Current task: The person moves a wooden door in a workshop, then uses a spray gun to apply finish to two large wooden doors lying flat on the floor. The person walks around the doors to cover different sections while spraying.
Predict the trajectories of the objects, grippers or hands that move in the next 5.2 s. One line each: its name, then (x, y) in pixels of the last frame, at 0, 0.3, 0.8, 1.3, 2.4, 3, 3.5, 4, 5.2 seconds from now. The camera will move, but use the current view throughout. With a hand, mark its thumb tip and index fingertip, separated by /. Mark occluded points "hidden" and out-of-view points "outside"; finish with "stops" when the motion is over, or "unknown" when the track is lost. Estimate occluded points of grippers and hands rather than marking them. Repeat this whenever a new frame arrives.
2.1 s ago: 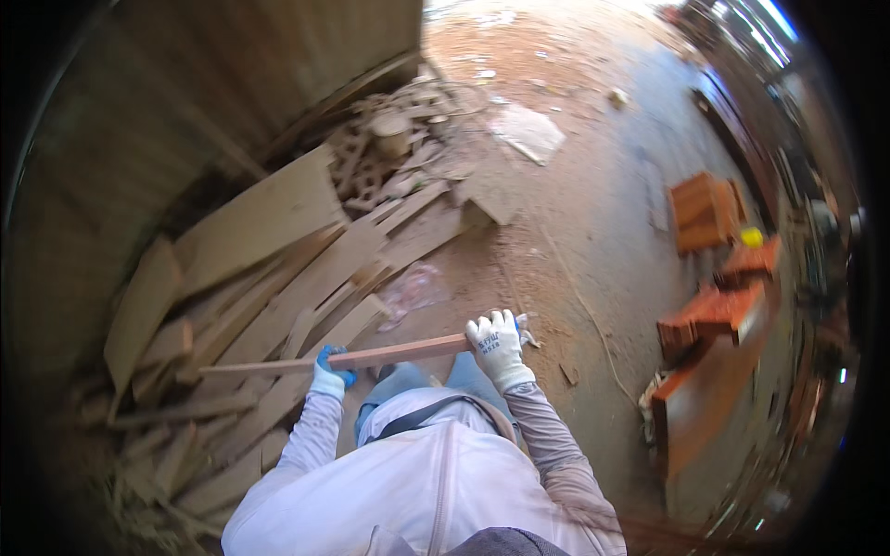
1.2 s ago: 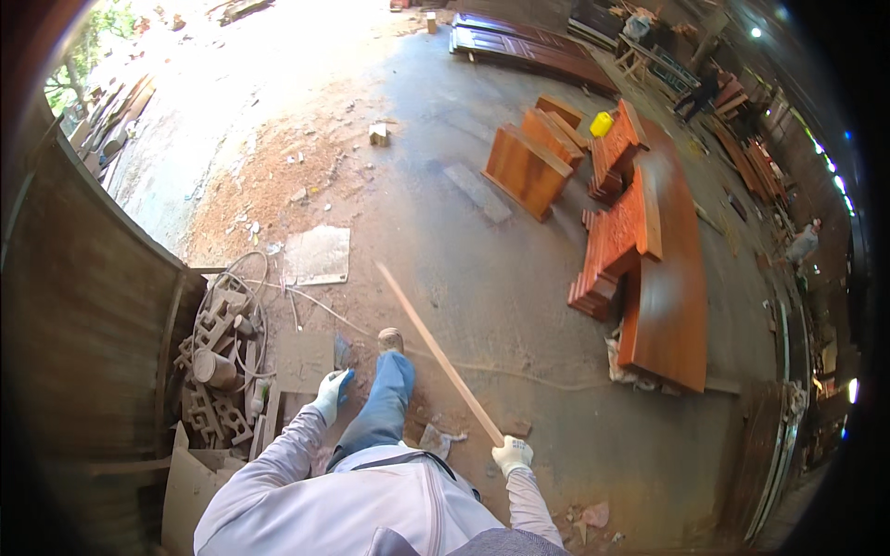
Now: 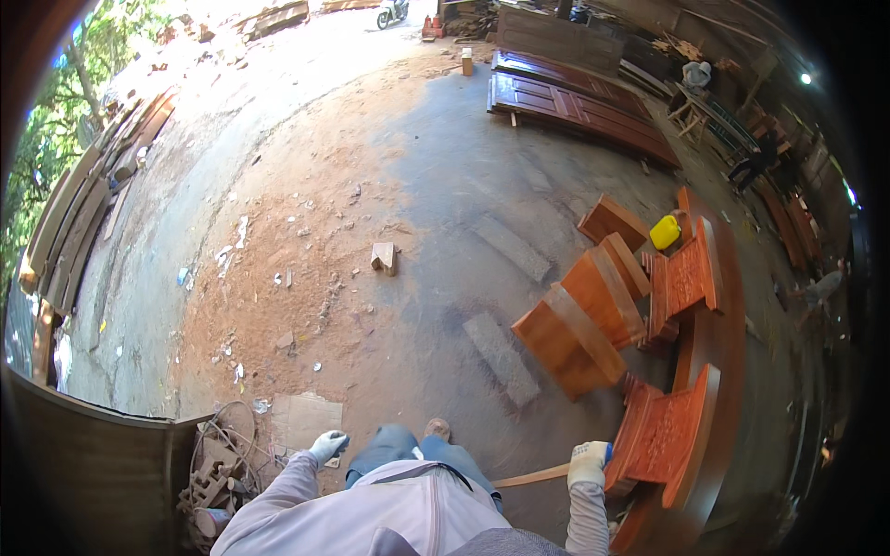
long thin wooden stick: (521, 480) (516, 386) (529, 211) (544, 176) (537, 89) (551, 98) (549, 106) stops
left hand: (346, 435)/(347, 439) (338, 416)/(338, 422) (382, 214)/(382, 218) (408, 188)/(409, 193) (459, 94)/(460, 96) (534, 99)/(534, 102) (532, 105)/(533, 110) (530, 102)/(532, 107) (462, 88)/(464, 90)
right hand: (579, 460)/(581, 459) (568, 334)/(567, 334) (571, 216)/(581, 213) (586, 168)/(589, 172) (555, 94)/(560, 95) (555, 106)/(559, 109) (552, 119)/(559, 120) (552, 128)/(558, 131) (546, 98)/(548, 103)

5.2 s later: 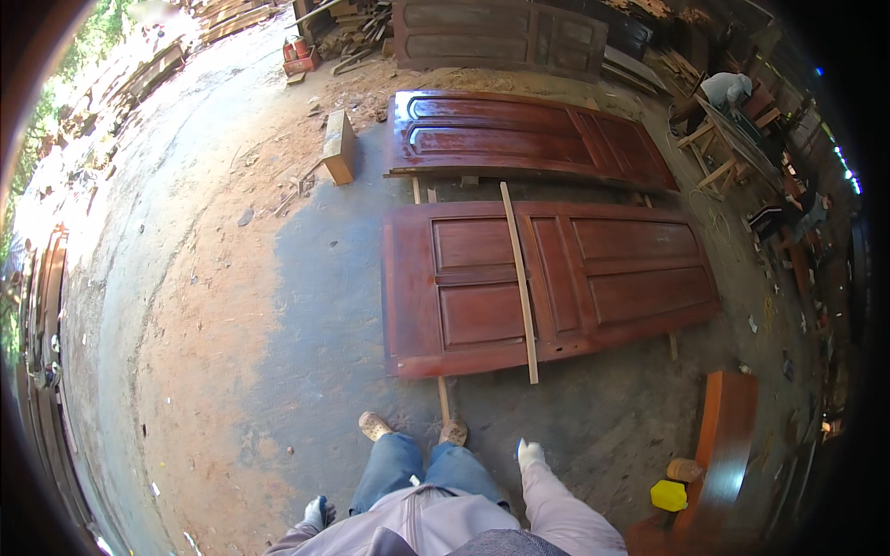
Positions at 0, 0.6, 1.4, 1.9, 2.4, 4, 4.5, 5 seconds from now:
arched-panel wooden door, glossy red on one side: (535, 136) (535, 136) (535, 136) (535, 136) (535, 136) (491, 130) (482, 135) (494, 145)
left hand: (319, 494)/(325, 498) (225, 451)/(229, 456) (248, 313)/(252, 317) (250, 252)/(250, 254) (292, 145)/(292, 148) (379, 158)/(377, 158) (374, 160)/(374, 160) (398, 166)/(405, 171)
right hand: (519, 439)/(523, 449) (399, 423)/(412, 424) (371, 326)/(377, 331) (370, 247)/(369, 252) (368, 215)/(358, 220) (401, 188)/(395, 191) (396, 200)/(392, 204) (429, 223)/(420, 229)

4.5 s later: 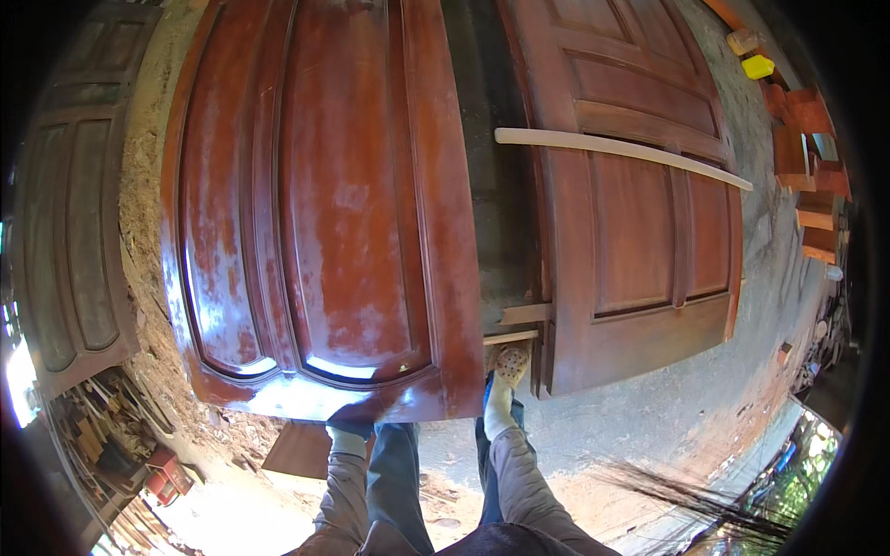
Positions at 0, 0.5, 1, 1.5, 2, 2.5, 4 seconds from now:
arched-panel wooden door, glossy red on one side: (317, 174) (362, 143) (354, 145) (378, 87) (345, 69) stops
left hand: (367, 415)/(364, 413) (413, 386)/(423, 369) (439, 378)/(441, 369) (472, 363)/(467, 356) (353, 394)/(361, 402) (166, 335)/(214, 349) (330, 508)/(338, 506)
right hand: (490, 373)/(487, 374) (594, 317)/(579, 326) (614, 374)/(612, 372) (538, 378)/(536, 385) (470, 434)/(467, 446) (558, 462)/(547, 467) (566, 464)/(557, 469)

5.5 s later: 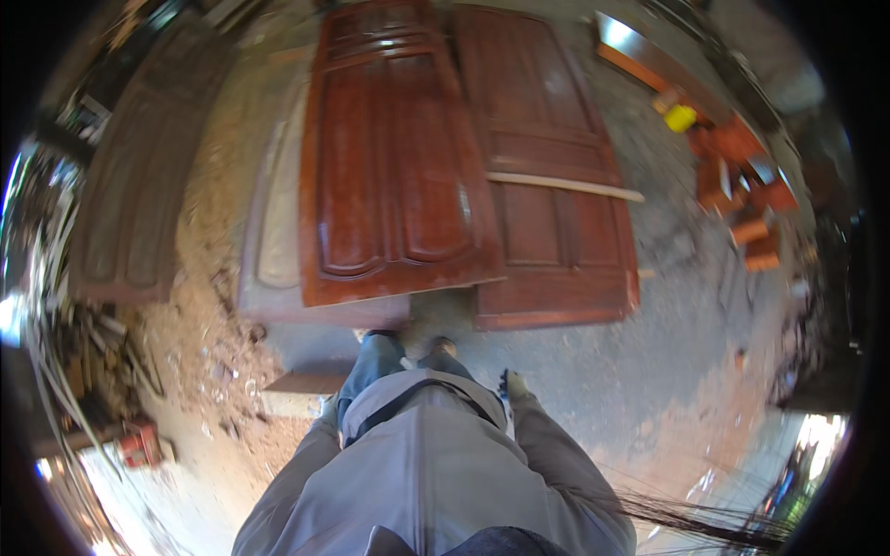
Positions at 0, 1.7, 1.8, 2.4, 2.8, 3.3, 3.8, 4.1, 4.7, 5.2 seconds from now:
arched-panel wooden door, glossy red on one side: (392, 146) (392, 146) (392, 146) (373, 166) (375, 166) (382, 169) (382, 217) (390, 225) (390, 205) (385, 157)
left hand: (342, 394)/(345, 392) (300, 348)/(304, 354) (296, 345)/(301, 351) (290, 302)/(283, 306) (297, 315)/(288, 320) (300, 308)/(291, 312) (289, 295)/(284, 302) (285, 291)/(284, 299) (281, 290)/(288, 293) (250, 279)/(262, 281)
right hand: (505, 369)/(500, 376) (449, 352)/(440, 365) (440, 349)/(429, 361) (410, 307)/(398, 312) (435, 326)/(434, 337) (440, 327)/(450, 343) (434, 296)/(428, 294) (423, 316)/(414, 308) (412, 306)/(405, 295) (402, 321)/(414, 318)

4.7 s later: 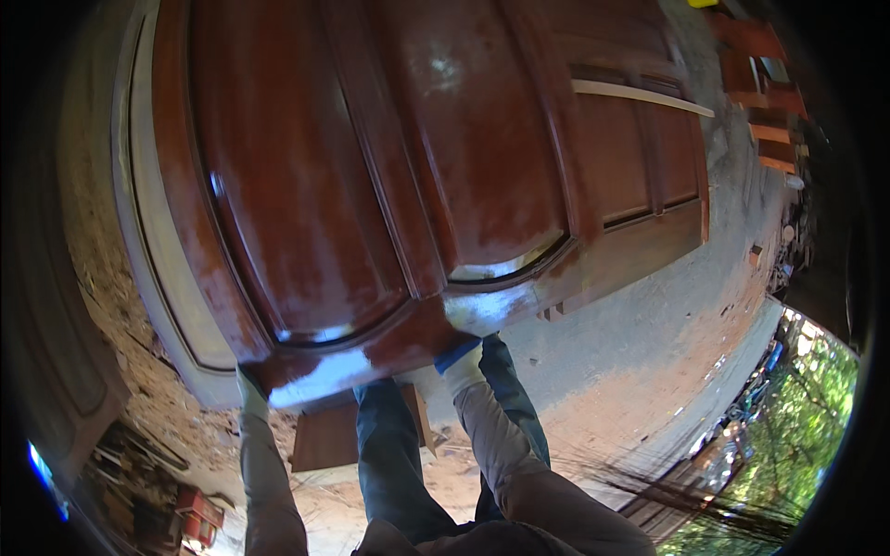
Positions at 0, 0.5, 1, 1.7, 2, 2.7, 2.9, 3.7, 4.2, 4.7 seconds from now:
arched-panel wooden door, glossy red on one side: (375, 146) (373, 20) hidden hidden hidden hidden hidden (813, 126) (720, 85) (683, 94)
left hand: (249, 357)/(260, 352) (210, 444)/(225, 420) outside/(208, 514) unknown
right hand: (468, 320)/(450, 305) (451, 334)/(464, 320) (482, 359)/(489, 336) (556, 344)/(556, 322) (612, 311)/(606, 295) unknown

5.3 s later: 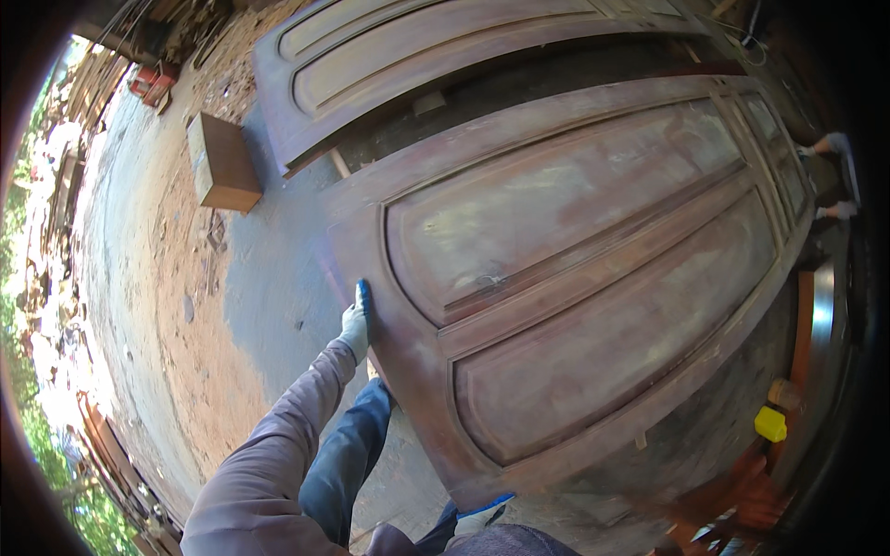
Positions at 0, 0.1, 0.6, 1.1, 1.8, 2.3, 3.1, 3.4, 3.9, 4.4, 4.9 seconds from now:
arched-panel wooden door, glossy red on one side: (584, 250) (589, 256) (603, 260) (583, 256) (608, 151) stops
left hand: (362, 283)/(377, 304) (358, 280)/(374, 296) (363, 277)/(374, 292) (371, 302)/(339, 304) (268, 466)/(258, 458) (591, 551)/(566, 541) outside (686, 541)/(682, 528) (745, 390)/(738, 386) (835, 308)/(831, 299) (826, 278)/(818, 279)
right hand: (499, 481)/(509, 481) (499, 480)/(508, 481) (496, 479)/(500, 481) (480, 521)/(480, 522) outside outside outside outside (734, 523)/(720, 531) (805, 435)/(796, 444) (839, 312)/(837, 319)

